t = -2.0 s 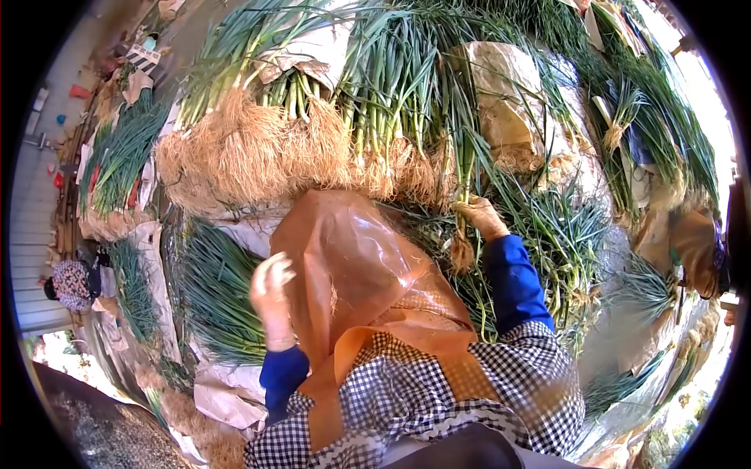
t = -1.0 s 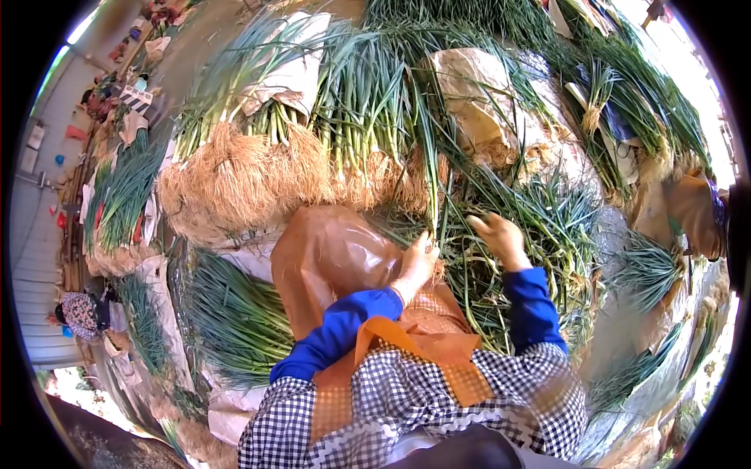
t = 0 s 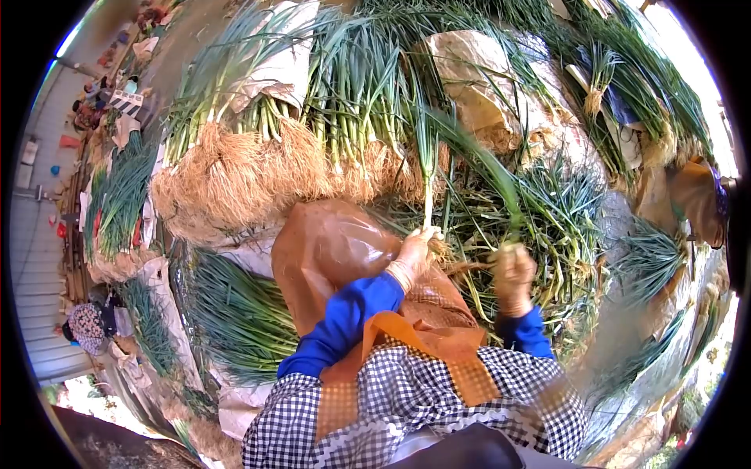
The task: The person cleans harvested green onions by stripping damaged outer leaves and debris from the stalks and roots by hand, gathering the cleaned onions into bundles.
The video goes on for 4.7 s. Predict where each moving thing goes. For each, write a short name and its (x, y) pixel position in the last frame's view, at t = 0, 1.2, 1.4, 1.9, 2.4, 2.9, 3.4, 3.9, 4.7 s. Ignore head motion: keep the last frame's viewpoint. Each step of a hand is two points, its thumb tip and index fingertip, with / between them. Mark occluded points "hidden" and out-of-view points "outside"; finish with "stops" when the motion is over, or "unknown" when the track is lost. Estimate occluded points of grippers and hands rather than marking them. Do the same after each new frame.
bunch of green onions: (427, 170) (426, 164) (424, 166) (417, 159) (424, 162) (415, 160) (322, 104) (349, 134) (351, 128)
left hand: (435, 228)/(442, 230) (437, 243)/(441, 243) (425, 236)/(432, 239) (421, 229)/(432, 226) (424, 232)/(429, 234) (421, 229)/(432, 228) (349, 189)/(355, 177) (376, 203)/(376, 198) (373, 199)/(377, 193)
right hand: (502, 244)/(497, 251) (433, 196)/(426, 182) (429, 192)/(425, 194) (470, 203)/(466, 203) (428, 196)/(419, 190) (480, 236)/(488, 229) (463, 191)/(468, 190) (468, 263)/(470, 260) (489, 253)/(486, 249)

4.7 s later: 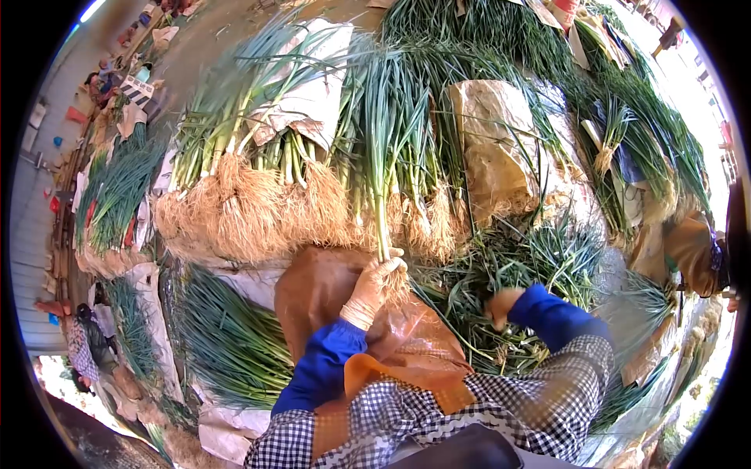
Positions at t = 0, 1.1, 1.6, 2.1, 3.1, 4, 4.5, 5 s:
bunch of green onions: (380, 182) (432, 220) (432, 217) (430, 217) (427, 213) (420, 214) (328, 113) (345, 178)
left hand: (395, 260)/(400, 253) (453, 297)/(447, 290) (443, 291)/(443, 286) (438, 290)/(432, 281) (437, 286)/(431, 280) (430, 282)/(435, 281) (306, 219)/(350, 184) (379, 246)/(384, 247)
right hand: (494, 314)/(491, 308) (451, 261)/(457, 257) (526, 292)/(531, 288) (446, 286)/(448, 289) (514, 306)/(514, 318) (448, 261)/(447, 264) (423, 206)/(426, 199) (493, 242)/(499, 238)

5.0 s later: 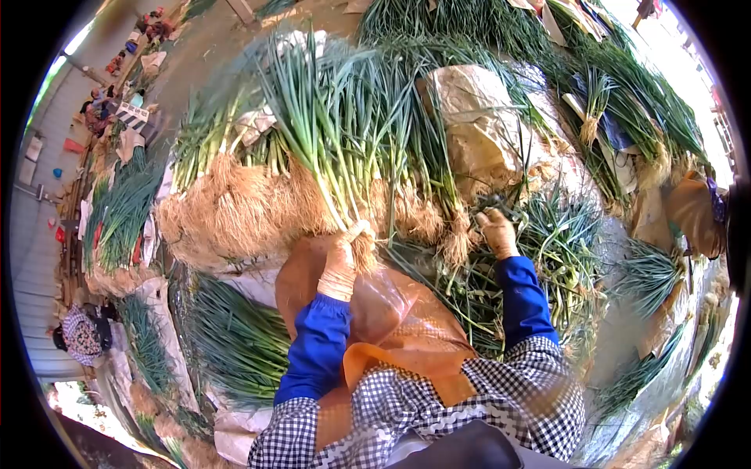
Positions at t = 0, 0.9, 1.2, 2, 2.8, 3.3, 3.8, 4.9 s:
bunch of green onions: (323, 164) (401, 203) (398, 199) (399, 195) (405, 196) (410, 199) (415, 200) (405, 194)
left hand: (360, 223)/(365, 224) (434, 268)/(437, 263) (428, 262)/(429, 257) (418, 258)/(422, 255) (412, 255)/(422, 255) (430, 260)/(433, 260) stops
right hand: (479, 216)/(485, 212) (439, 221)/(435, 213) (445, 253)/(449, 259) (443, 276)/(446, 280) (491, 268)/(494, 280) (435, 221)/(439, 228) (459, 293)/(457, 295) (452, 245)/(444, 246)

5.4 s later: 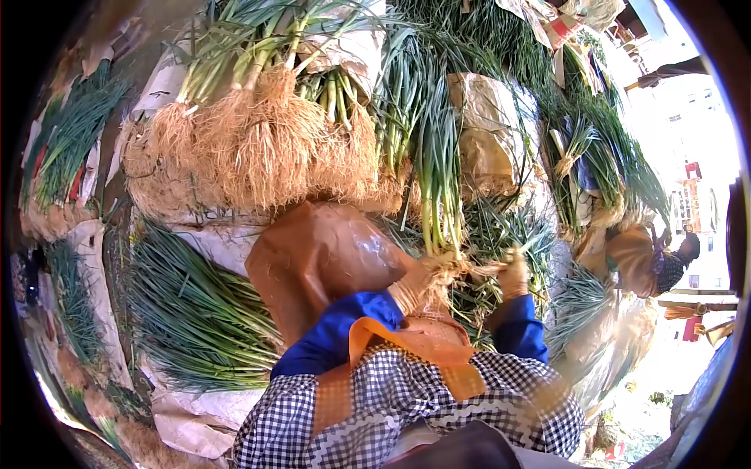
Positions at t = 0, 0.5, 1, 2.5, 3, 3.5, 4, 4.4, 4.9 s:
bunch of green onions: (440, 193) (427, 173) (433, 154) (428, 173) (428, 172) (429, 172) (428, 175) (429, 176) (410, 135)
left hand: (451, 257)/(462, 258) (422, 238)/(429, 240) (446, 221)/(448, 218) (429, 255)/(432, 250) (414, 227)/(424, 226) (419, 233)/(427, 232) (415, 236)/(424, 234) (423, 234)/(430, 235) (404, 209)/(412, 201)
right hand: (516, 249)/(508, 254) (442, 214)/(438, 223) (460, 202)/(469, 203) (491, 277)/(489, 273) (442, 256)/(435, 248) (435, 196)/(432, 197) (461, 220)/(455, 225) (455, 232)/(451, 241) (475, 281)/(474, 282)

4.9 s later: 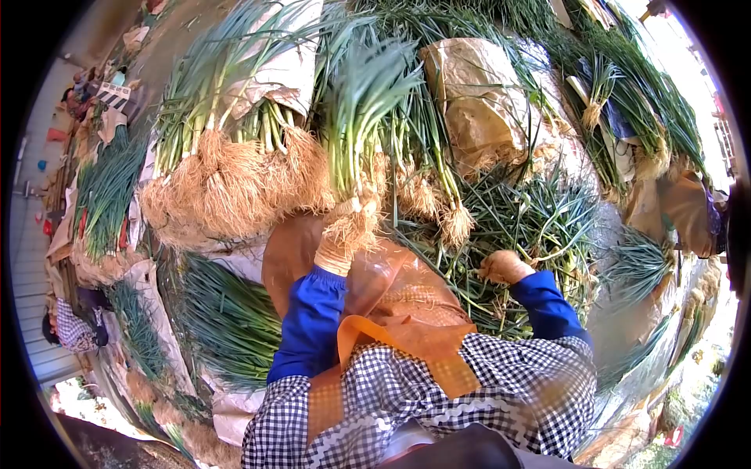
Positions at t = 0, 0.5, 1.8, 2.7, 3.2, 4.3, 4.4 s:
bunch of green onions: (354, 135) (370, 158) (399, 167) (394, 167) (399, 166) (417, 172) (416, 172)
left hand: (366, 211)/(375, 201) (399, 230)/(409, 226) (412, 236)/(422, 230) (401, 235)/(412, 228) (408, 250)/(410, 234) (417, 239)/(416, 230) (415, 238)/(415, 231)
right hand: (484, 271)/(485, 271) (444, 197)/(445, 190) (492, 290)/(489, 285) (429, 236)/(429, 244) (417, 234)/(413, 223) (430, 248)/(434, 246) (432, 277)/(434, 277)

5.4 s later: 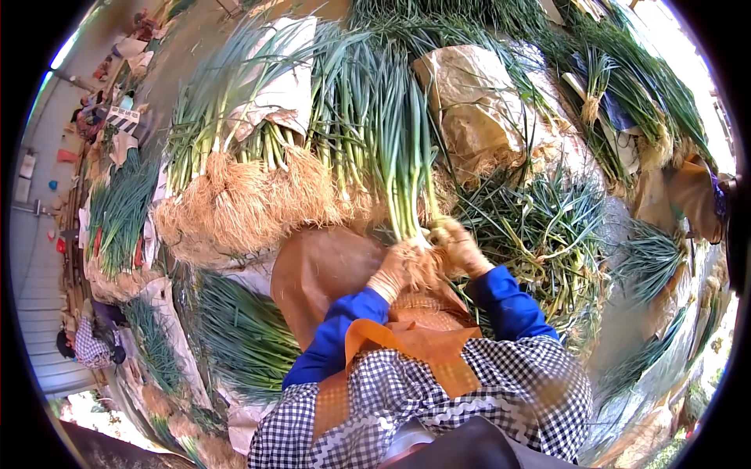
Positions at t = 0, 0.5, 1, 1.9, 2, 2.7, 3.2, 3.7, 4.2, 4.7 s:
bunch of green onions: (406, 176) (330, 142) (409, 184) (404, 182) (407, 183) (406, 184) (411, 184) (407, 188) (403, 192) (404, 194)
left hand: (409, 240)/(419, 234) (328, 217)/(345, 204) (429, 256)/(438, 250) (420, 246)/(429, 244) stops
right hand: (445, 226)/(440, 222) (452, 190)/(454, 191) (440, 229)/(433, 228) (502, 237)/(506, 234) (450, 232)/(451, 232) (431, 232)/(431, 231) (443, 222)/(440, 221) (442, 203)/(448, 204) (423, 208)/(425, 211) (466, 230)/(463, 228)

